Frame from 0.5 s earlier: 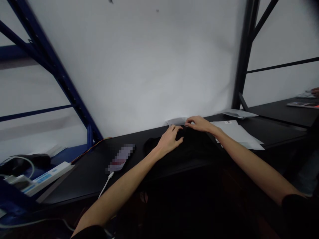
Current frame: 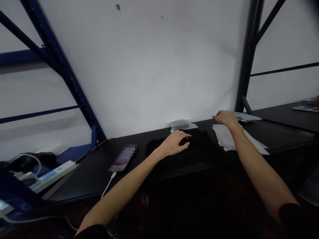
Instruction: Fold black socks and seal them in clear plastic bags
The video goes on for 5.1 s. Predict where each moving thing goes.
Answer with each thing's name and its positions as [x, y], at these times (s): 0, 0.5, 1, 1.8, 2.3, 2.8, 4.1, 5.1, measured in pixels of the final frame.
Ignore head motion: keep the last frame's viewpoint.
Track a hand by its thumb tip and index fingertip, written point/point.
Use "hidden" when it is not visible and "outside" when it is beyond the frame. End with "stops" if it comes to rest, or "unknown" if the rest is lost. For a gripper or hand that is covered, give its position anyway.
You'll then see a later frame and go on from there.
black socks: [184, 137] [185, 136] [185, 136] [185, 136] [185, 136] [186, 135] [180, 123] [180, 121]
clear plastic bag: [236, 137] [235, 136] [177, 128] [177, 126] [178, 127] [179, 127] [167, 131] [167, 131]
left hand: [189, 143]/[193, 137] [179, 131]/[183, 130] [178, 130]/[178, 123] [186, 143]/[184, 134] [183, 143]/[184, 135] [183, 144]/[186, 137] [179, 129]/[178, 126] [175, 124]/[173, 122]

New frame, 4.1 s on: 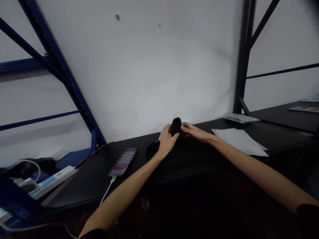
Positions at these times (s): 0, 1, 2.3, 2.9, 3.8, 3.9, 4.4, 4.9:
black socks: [177, 127] [177, 125] [177, 124] [181, 122] [185, 129] [184, 130] stops
clear plastic bag: [168, 135] [168, 135] [168, 135] [168, 135] [164, 131] [164, 131] [168, 124] [162, 125]
left hand: [178, 132]/[176, 129] [174, 128]/[172, 125] [179, 136]/[181, 121] [183, 136]/[185, 126] [170, 141]/[171, 141] [169, 140]/[171, 140] [166, 131]/[170, 129] [159, 137]/[164, 131]

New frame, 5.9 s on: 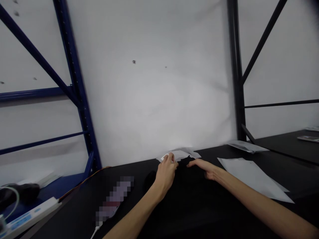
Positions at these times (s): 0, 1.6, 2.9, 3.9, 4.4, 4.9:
black socks: [189, 168] [187, 167] [185, 160] [183, 158] [180, 157] [176, 158]
clear plastic bag: [172, 156] [172, 162] [178, 159] [181, 157] [179, 156] [176, 157]
left hand: [173, 166]/[176, 168] [182, 165]/[184, 166] [180, 163]/[180, 165] [181, 164]/[183, 161] [176, 156]/[177, 156] [161, 153]/[163, 148]
right hand: [187, 167]/[188, 166] [185, 161]/[184, 162] [187, 153]/[191, 161] [186, 159]/[184, 157] [185, 160]/[184, 152] [190, 155]/[190, 156]

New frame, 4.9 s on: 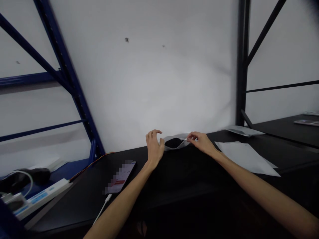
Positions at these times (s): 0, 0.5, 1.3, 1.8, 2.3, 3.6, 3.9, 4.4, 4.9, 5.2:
black socks: [174, 143] [179, 141] [180, 141] [183, 141] [179, 137] [181, 137] [183, 135] stops
clear plastic bag: [174, 141] [176, 141] [179, 141] [182, 141] [179, 137] [181, 137] [183, 136] stops
left hand: [160, 138]/[162, 134] [181, 147]/[182, 145] [178, 143]/[179, 142] [171, 139]/[173, 138] [164, 138]/[164, 137] [175, 155]/[175, 145] [173, 155]/[175, 144] [172, 155]/[179, 147] [175, 149]/[176, 147] [176, 152]/[177, 148]
right hand: [188, 139]/[188, 140] [184, 146]/[183, 147] [184, 139]/[183, 140] [195, 126]/[197, 127] [187, 135]/[191, 125] [192, 145]/[191, 143] [199, 151]/[197, 147] [200, 149]/[200, 146] [202, 154]/[200, 149] [206, 154]/[198, 147]

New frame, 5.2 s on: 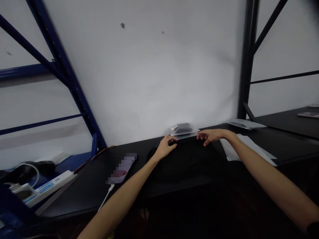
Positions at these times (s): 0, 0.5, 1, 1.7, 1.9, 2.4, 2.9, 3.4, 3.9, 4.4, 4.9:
black socks: [187, 144] [187, 143] [187, 142] [189, 147] [190, 156] [191, 157] [190, 145] [188, 145] [191, 145] stops
left hand: [176, 145]/[177, 141] [174, 143]/[176, 140] [172, 145]/[177, 143] [179, 152]/[183, 152] [185, 164]/[184, 163] [176, 175]/[177, 169] [174, 157]/[176, 150] [168, 148]/[168, 150] [172, 145]/[181, 142] [173, 144]/[178, 142] [180, 149]/[184, 147]
right hand: [205, 147]/[198, 140] [202, 142]/[199, 139] [203, 138]/[199, 138] [207, 150]/[206, 149] [222, 171]/[208, 168] [224, 164]/[212, 160] [209, 138]/[203, 138] [213, 146]/[211, 143] [209, 139]/[209, 143] [208, 140]/[214, 142] [212, 147]/[217, 142]

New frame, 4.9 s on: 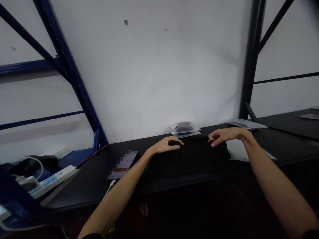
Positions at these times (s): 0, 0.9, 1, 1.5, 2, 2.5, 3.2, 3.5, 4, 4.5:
black socks: [192, 143] [188, 143] [187, 142] [173, 146] [169, 145] [180, 143] [181, 143] [181, 145] [180, 144] [175, 141]
left hand: [180, 147]/[184, 145] [174, 146]/[175, 140] [173, 145]/[174, 140] [156, 161]/[166, 152] [157, 145]/[163, 144] [177, 140]/[183, 138] [182, 151]/[184, 140] [175, 156]/[180, 139] [172, 146]/[180, 143] [166, 135]/[172, 134]
right hand: [212, 146]/[217, 141] [206, 143]/[204, 137] [203, 141]/[202, 135] [176, 152]/[174, 153] [175, 149]/[174, 151] [180, 143]/[182, 150] [185, 145]/[189, 147] [185, 144]/[190, 148] [184, 140]/[188, 147] [184, 138]/[186, 146]

